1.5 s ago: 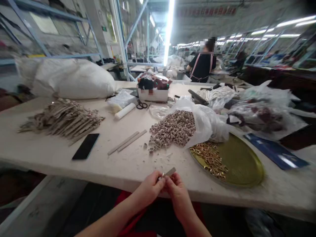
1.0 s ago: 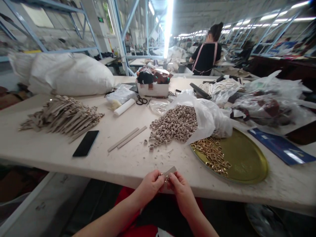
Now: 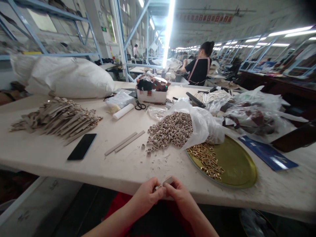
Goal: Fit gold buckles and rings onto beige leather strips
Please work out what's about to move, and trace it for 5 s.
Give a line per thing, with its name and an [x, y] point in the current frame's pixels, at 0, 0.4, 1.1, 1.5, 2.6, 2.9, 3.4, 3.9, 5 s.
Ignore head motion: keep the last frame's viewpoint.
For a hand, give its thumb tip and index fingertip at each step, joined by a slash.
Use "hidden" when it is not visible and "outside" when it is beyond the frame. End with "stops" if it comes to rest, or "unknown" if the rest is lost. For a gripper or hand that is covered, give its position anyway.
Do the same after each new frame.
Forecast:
beige leather strip: [167, 182] [161, 156] [155, 155] [154, 165] [159, 167] [156, 173] [162, 188] [164, 188] [158, 175]
gold buckle: [159, 187] hidden hidden hidden [159, 173] [163, 179] [173, 181] [173, 189] hidden
left hand: [166, 188]/[159, 193] [162, 167]/[161, 170] [158, 162]/[157, 168] [158, 167]/[158, 172] [160, 174]/[160, 169] [162, 177]/[158, 174] [164, 190]/[162, 186] [167, 193]/[165, 190] [163, 183]/[157, 194]
right hand: [163, 184]/[166, 188] [168, 156]/[166, 158] [171, 158]/[169, 156] [162, 165]/[164, 166] [172, 166]/[165, 173] [163, 176]/[160, 180] [167, 180]/[170, 177] [167, 189]/[166, 190] [165, 182]/[165, 184]

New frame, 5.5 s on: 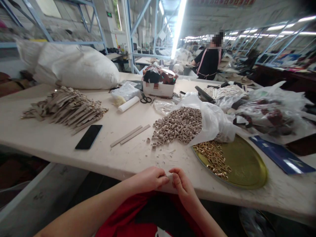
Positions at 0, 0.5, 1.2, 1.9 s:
beige leather strip: [169, 176] [161, 161] [169, 160] [169, 160]
beige leather strip: [135, 134] [139, 131] [153, 160] [154, 178]
left hand: [171, 179]/[164, 188] [142, 133]/[142, 133] [160, 157]/[157, 158] [163, 170]/[166, 168]
right hand: [174, 175]/[169, 174] [177, 156]/[175, 156] [203, 148]/[202, 147] [174, 144]/[173, 146]

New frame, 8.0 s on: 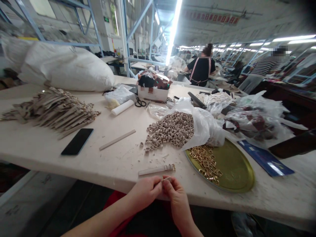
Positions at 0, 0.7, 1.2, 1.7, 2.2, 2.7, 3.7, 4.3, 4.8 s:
beige leather strip: [164, 180] [167, 184] [164, 182] [165, 183] [164, 185] [163, 187] [151, 163] [149, 167] [146, 163]
left hand: [163, 185]/[164, 192] [161, 192]/[159, 195] [161, 186]/[157, 195] [160, 186]/[156, 194] [161, 190]/[157, 196] [161, 191]/[155, 197] [151, 163]/[148, 169] [149, 167]/[147, 173] [146, 165]/[144, 170]
right hand: [166, 179]/[165, 179] [165, 186]/[166, 186] [163, 184]/[162, 187] [159, 191]/[158, 184] [161, 193]/[162, 187] [158, 188]/[162, 191] [161, 148]/[161, 146] [157, 150]/[157, 149] [151, 150]/[150, 150]

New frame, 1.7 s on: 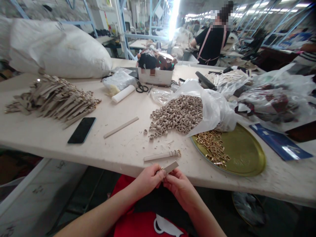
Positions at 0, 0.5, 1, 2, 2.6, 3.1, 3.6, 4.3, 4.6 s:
beige leather strip: [170, 169] [169, 170] [169, 172] [155, 150] [154, 153] [150, 149] [149, 147] [158, 161] [160, 162]
left hand: [165, 171]/[162, 178] [166, 175]/[162, 180] [167, 176]/[160, 181] [155, 149]/[152, 155] [153, 154]/[151, 159] [150, 151]/[148, 156] [146, 148]/[145, 153] [156, 162]/[155, 168] [161, 164]/[161, 164]
right hand: [164, 176]/[163, 169] [166, 178]/[167, 172] [163, 173]/[168, 175] [165, 134]/[165, 132] [161, 136]/[161, 136] [154, 136]/[153, 136] [156, 140]/[154, 140] [161, 159]/[165, 160] [161, 161]/[162, 160]

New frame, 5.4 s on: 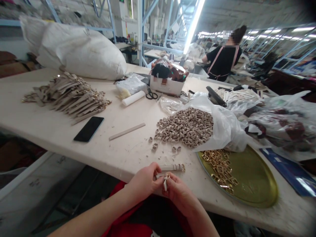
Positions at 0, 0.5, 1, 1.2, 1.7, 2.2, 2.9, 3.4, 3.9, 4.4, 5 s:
beige leather strip: [163, 179] [164, 184] [165, 203] [167, 206] [169, 194] [166, 187] [164, 171] [159, 171] [165, 170] stops
beige leather strip: [127, 131] [127, 131] [127, 131] [127, 131] [127, 131] [127, 131] [127, 131] [127, 131] [149, 162] [155, 173] [170, 167]
gold buckle: [166, 177] [174, 180] hidden hidden hidden hidden hidden hidden [183, 167] stops
beige leather ring: [179, 149] [179, 149] [179, 149] [179, 149] [179, 149] [179, 149] [179, 149] [179, 149] [181, 150] [181, 153] [177, 165]
left hand: [164, 177]/[161, 174] [166, 192]/[167, 183] [168, 203]/[166, 201] [170, 204]/[169, 203] [170, 192]/[163, 201] [169, 188]/[164, 195] [168, 172]/[160, 188] [130, 132]/[129, 132] [157, 158]/[155, 155] [163, 169]/[165, 165] [166, 172]/[165, 178]
right hand: [166, 178]/[165, 181] [168, 181]/[169, 178] [169, 197]/[167, 199] [170, 198]/[168, 200] [172, 188]/[170, 189] [171, 183]/[168, 184] [167, 171]/[164, 173] [172, 158]/[170, 159] [183, 152]/[179, 148] [180, 153]/[181, 153] [180, 163]/[178, 160]

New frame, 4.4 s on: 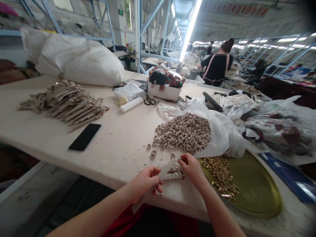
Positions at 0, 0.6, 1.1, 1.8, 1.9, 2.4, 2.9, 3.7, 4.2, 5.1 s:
beige leather strip: [154, 184] [169, 177] [174, 190] [172, 178] [172, 179] [172, 185] [170, 192] [173, 185] [173, 188] [176, 200]
gold buckle: hidden hidden hidden [216, 182] [217, 179] [178, 194] [174, 201] [171, 189] [170, 195] [169, 203]
beige leather ring: [180, 160] [176, 174] hidden hidden hidden hidden hidden hidden hidden hidden
left hand: [162, 180]/[164, 175] [165, 183]/[164, 189] [174, 196]/[174, 189] [171, 184]/[167, 194] [173, 185]/[168, 194] [175, 193]/[174, 198] [174, 207]/[172, 206] [170, 194]/[170, 200] [172, 195]/[169, 200] [173, 209]/[166, 209]
right hand: [179, 161]/[181, 161] [179, 173]/[177, 169] [173, 197]/[175, 195] [219, 182]/[219, 185] [216, 180]/[217, 183] [178, 194]/[173, 189] [176, 204]/[175, 196] [175, 188]/[173, 183] [176, 192]/[174, 194] [173, 203]/[175, 205]

